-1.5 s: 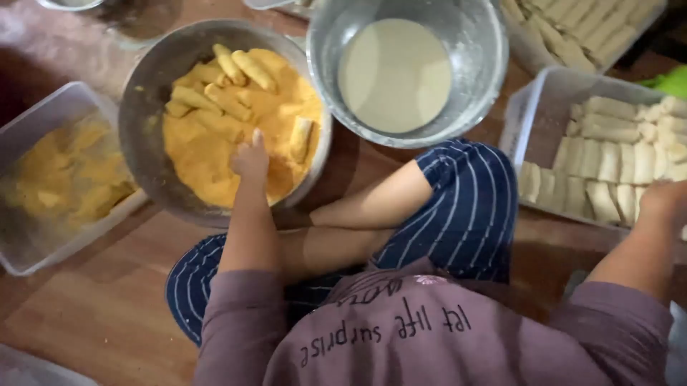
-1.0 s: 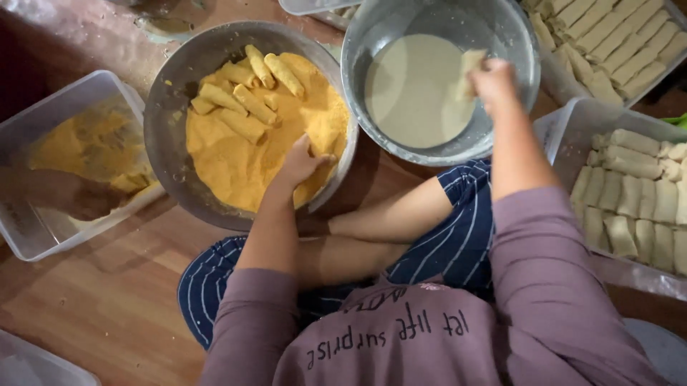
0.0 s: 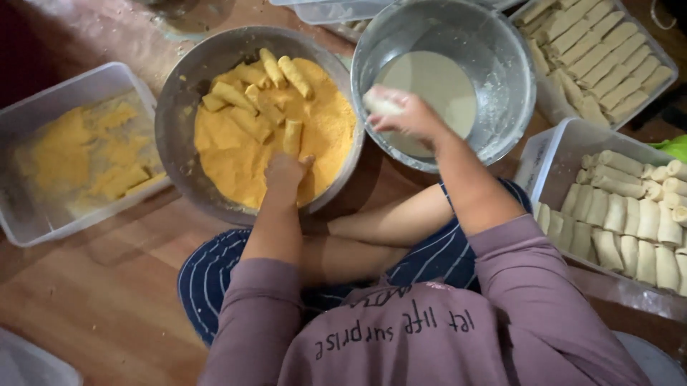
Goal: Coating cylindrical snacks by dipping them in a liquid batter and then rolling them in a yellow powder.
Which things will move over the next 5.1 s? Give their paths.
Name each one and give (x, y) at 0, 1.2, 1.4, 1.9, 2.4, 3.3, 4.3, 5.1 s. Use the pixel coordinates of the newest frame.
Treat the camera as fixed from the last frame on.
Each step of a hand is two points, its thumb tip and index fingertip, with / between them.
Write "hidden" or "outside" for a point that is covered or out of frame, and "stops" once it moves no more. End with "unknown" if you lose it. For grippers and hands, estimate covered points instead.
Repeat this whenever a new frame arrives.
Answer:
cylindrical snack roll: (292, 137) (292, 137) (292, 137) (290, 137) (289, 136) (245, 157) stops
cylindrical snack roll: (383, 103) (336, 149) (329, 142) (314, 126) (290, 108) stops
cylindrical snack roll: hidden hidden (606, 194) (441, 101) (442, 91) (341, 154) (325, 146) (290, 111)
cylindrical snack roll: hidden hidden hidden hidden hidden hidden (553, 219) (453, 108)
left hand: (312, 159)/(279, 160) (309, 134)/(319, 138) (318, 155)/(316, 145) (321, 138)/(311, 135) (306, 145)/(281, 148) (322, 130)/(314, 144) (326, 151)/(323, 149) (288, 116)/(282, 106)
right hand: (379, 128)/(381, 89) (599, 247)/(607, 245) (590, 204)/(611, 200) (443, 108)/(449, 105) (432, 80)/(429, 83) (356, 135)/(354, 128) (554, 223)/(563, 227) (458, 107)/(461, 99)

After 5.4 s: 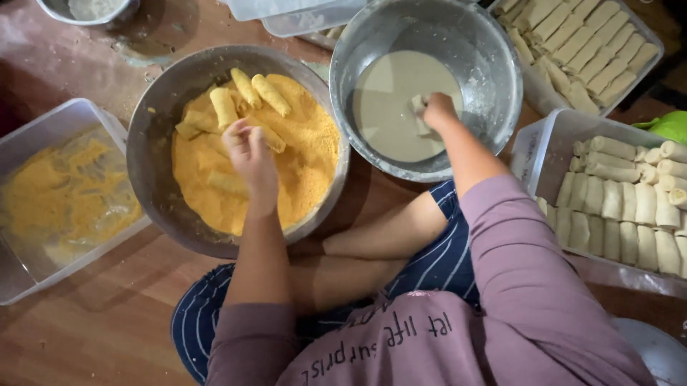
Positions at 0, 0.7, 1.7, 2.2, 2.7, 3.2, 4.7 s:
cylindrical snack roll: (228, 183) (228, 183) (228, 183) (228, 183) (228, 183) (217, 171) (70, 230)
cylindrical snack roll: (421, 113) (328, 160) (312, 156) (314, 164) (253, 140) stops
cylindrical snack roll: hidden hidden hidden (458, 87) (409, 98) (418, 109) (417, 103)
left hand: (262, 129)/(249, 122) (309, 153)/(308, 170) (310, 168)/(304, 163) (317, 175)/(310, 165) (241, 138)/(198, 139) (230, 175)/(219, 180) (240, 122)/(215, 154)
right hand: (417, 113)/(422, 111) (348, 153)/(342, 144) (523, 165)/(519, 167) (462, 91)/(471, 82) (410, 87)/(410, 87) (414, 98)/(410, 103) (405, 93)/(407, 87)

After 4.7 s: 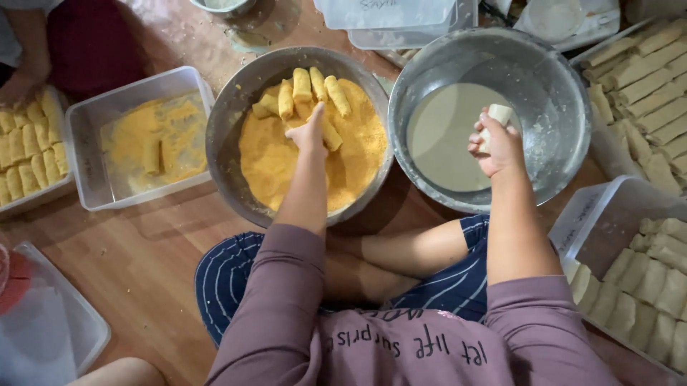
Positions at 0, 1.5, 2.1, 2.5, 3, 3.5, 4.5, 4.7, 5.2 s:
cylindrical snack roll: (328, 132) (347, 153) (338, 169) (325, 147) (341, 153) (360, 161) (345, 142) (342, 134) hidden
cylindrical snack roll: (494, 127) (499, 129) (495, 131) (493, 131) (495, 130) (555, 131) (530, 129) (526, 132) (522, 143)
left hand: (322, 106)/(290, 130) (344, 144)/(333, 156) (326, 160)/(327, 166) (339, 153)/(326, 155) (328, 125)/(317, 127) unknown
right hand: (485, 114)/(488, 109) (487, 117)/(491, 113) (483, 120)/(490, 116) (481, 119)/(487, 115) (485, 117)/(489, 120) (549, 125)/(551, 117) (521, 120)/(527, 122) (518, 122)/(519, 125) (545, 116)/(519, 126)

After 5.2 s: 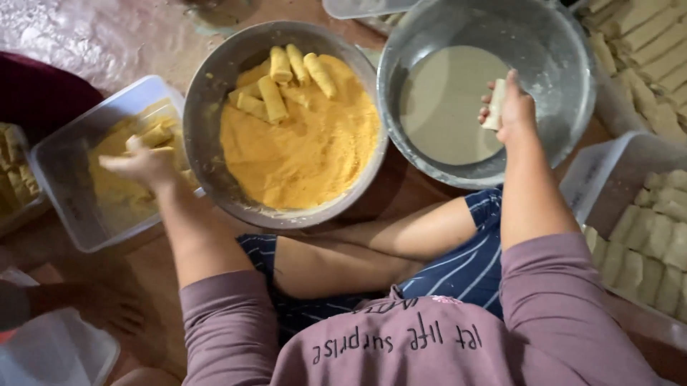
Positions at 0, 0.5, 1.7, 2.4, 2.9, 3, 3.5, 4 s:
cylindrical snack roll: (496, 104) (498, 107) (489, 109) (490, 106) (483, 110) (489, 103) stops
cylindrical snack roll: (280, 64) (280, 64) (277, 70) (296, 82) (269, 77) (231, 77) hidden hidden
left hand: (137, 140)/(120, 145) (284, 103)/(235, 96) (292, 48)/(255, 67) (329, 60)/(294, 63) (256, 67)/(247, 60) (206, 79)/(203, 72) (192, 115)/(183, 108) (283, 95)/(270, 103)
right hand: (516, 72)/(491, 86) (505, 75)/(492, 88) (492, 79)/(484, 91) (484, 82)/(480, 92) stops

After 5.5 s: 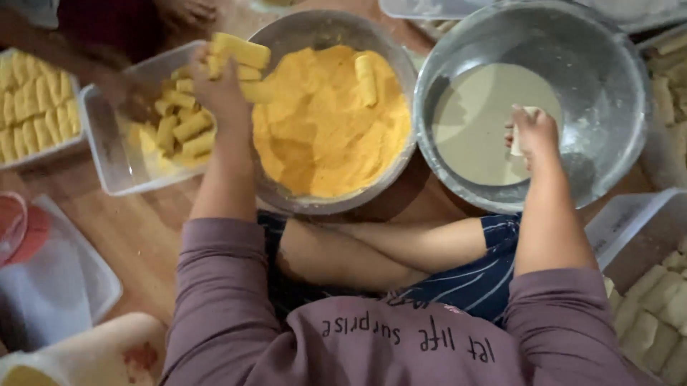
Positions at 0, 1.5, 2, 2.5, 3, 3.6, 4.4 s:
cylindrical snack roll: (521, 131) (520, 114) (512, 121) (371, 158) (378, 143) (346, 138) (335, 155)
cylindrical snack roll: (366, 79) (345, 56) hidden hidden hidden hidden hidden
left hand: (231, 61)/(213, 52) (338, 53)/(307, 30) (131, 124)/(139, 129) (325, 108)/(320, 113) (361, 154)/(352, 143) (320, 133)/(330, 115) (347, 151)/(326, 136)
right hand: (518, 110)/(515, 116) (527, 101)/(522, 105) (502, 120)/(515, 99) (412, 129)/(408, 123) outside outside (493, 122)/(503, 111)

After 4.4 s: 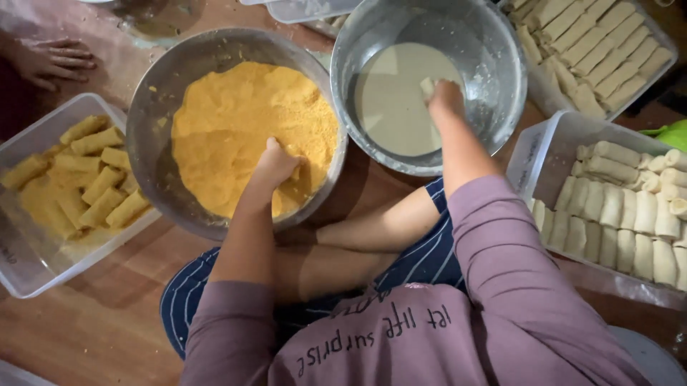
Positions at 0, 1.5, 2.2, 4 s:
cylindrical snack roll: (428, 89) (345, 140) (316, 147) (204, 119)
cylindrical snack roll: hidden hidden (553, 207) (409, 89)
left hand: (306, 159)/(281, 150) (306, 147)/(296, 135) (284, 139)/(283, 131) (216, 108)/(193, 104)
right hand: (429, 101)/(435, 90) (368, 139)/(366, 123) (551, 201)/(560, 213) (404, 77)/(400, 85)

